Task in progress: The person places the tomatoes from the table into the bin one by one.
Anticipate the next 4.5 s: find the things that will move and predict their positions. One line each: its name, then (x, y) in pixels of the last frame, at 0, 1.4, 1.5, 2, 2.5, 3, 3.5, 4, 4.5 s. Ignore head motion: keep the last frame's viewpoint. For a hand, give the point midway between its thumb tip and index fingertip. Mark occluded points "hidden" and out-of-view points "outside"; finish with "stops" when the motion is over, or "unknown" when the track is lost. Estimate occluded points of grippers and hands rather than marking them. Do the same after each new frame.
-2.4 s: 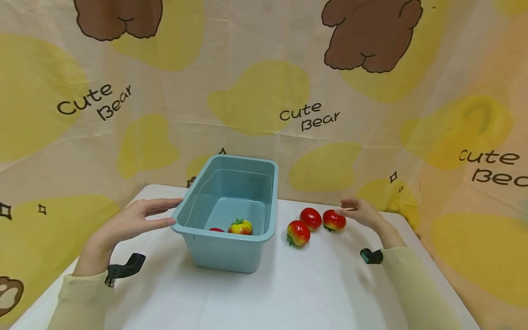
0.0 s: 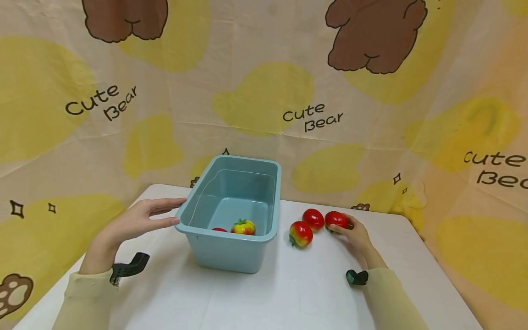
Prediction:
red tomato: (337, 222) (336, 209) (336, 207) (332, 198) (322, 192) (310, 187) (298, 180) (280, 173) (264, 168)
right hand: (334, 220) (334, 207) (333, 206) (330, 197) (319, 191) (309, 187) (297, 179) (280, 172) (264, 166)

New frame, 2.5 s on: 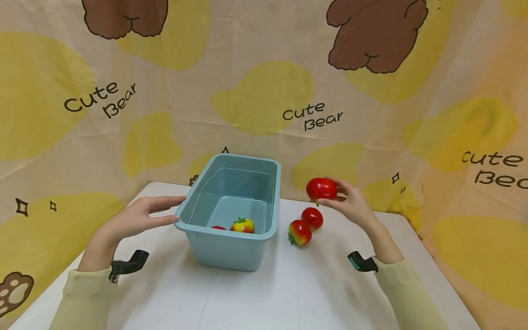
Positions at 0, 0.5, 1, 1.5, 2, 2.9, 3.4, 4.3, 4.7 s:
red tomato: (322, 191) (310, 186) (298, 179) (280, 172) (264, 167) (233, 203) stops
right hand: (319, 190) (308, 186) (297, 178) (280, 171) (264, 165) (251, 160) (268, 165) (294, 185) (299, 194)

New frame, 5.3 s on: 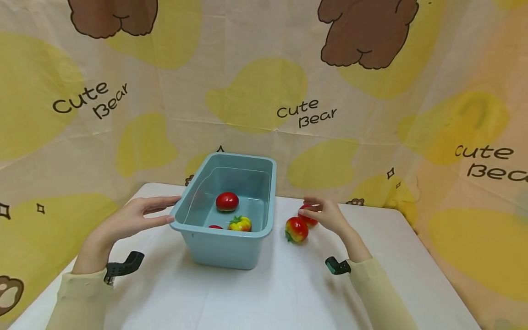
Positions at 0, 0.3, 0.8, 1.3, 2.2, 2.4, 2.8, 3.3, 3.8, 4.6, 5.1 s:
red tomato: (297, 230) (297, 230) (296, 230) (291, 231) (287, 233) (287, 233) (287, 233) (289, 231) (296, 223) (296, 204) (290, 190)
right hand: (298, 206) (299, 214) (297, 222) (291, 227) (284, 229) (284, 229) (284, 230) (286, 228) (293, 220) (293, 202) (288, 188)

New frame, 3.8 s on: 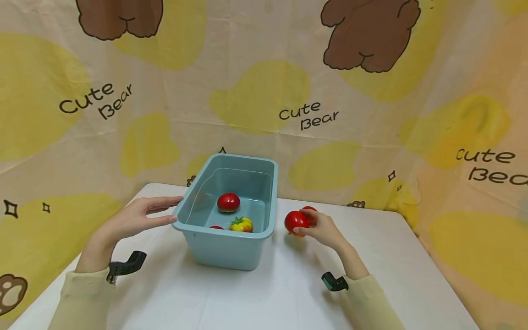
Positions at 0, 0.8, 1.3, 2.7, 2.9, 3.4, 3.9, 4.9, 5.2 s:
red tomato: (297, 224) (298, 205) (292, 191) (251, 167) (245, 167) (225, 218) stops
right hand: (294, 221) (294, 203) (290, 190) (247, 163) (241, 161) (249, 162) (270, 167) (302, 183) (310, 187)

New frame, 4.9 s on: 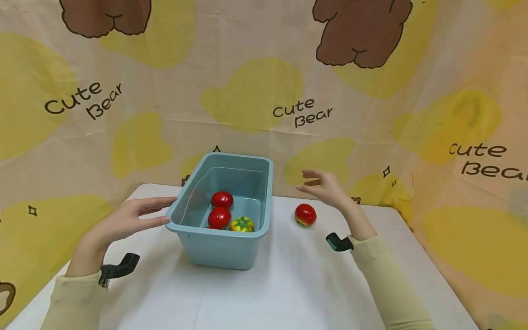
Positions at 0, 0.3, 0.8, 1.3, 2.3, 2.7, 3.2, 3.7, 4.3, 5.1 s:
red tomato: (305, 215) (305, 215) (305, 215) (305, 215) (304, 216) (302, 215) (303, 216) (303, 216) (308, 213) (310, 200)
right hand: (296, 181) (305, 185) (313, 191) (314, 199) (305, 209) (302, 210) (301, 212) (302, 212) (307, 209) (309, 197)

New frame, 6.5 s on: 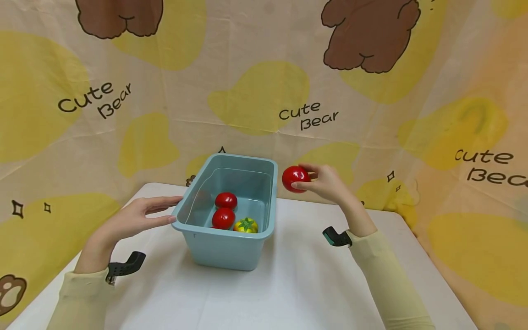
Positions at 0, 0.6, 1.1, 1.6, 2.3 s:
red tomato: (295, 180) (280, 172) (267, 169) (258, 167) (250, 198)
right hand: (293, 176) (277, 168) (261, 165) (252, 162) (276, 167)

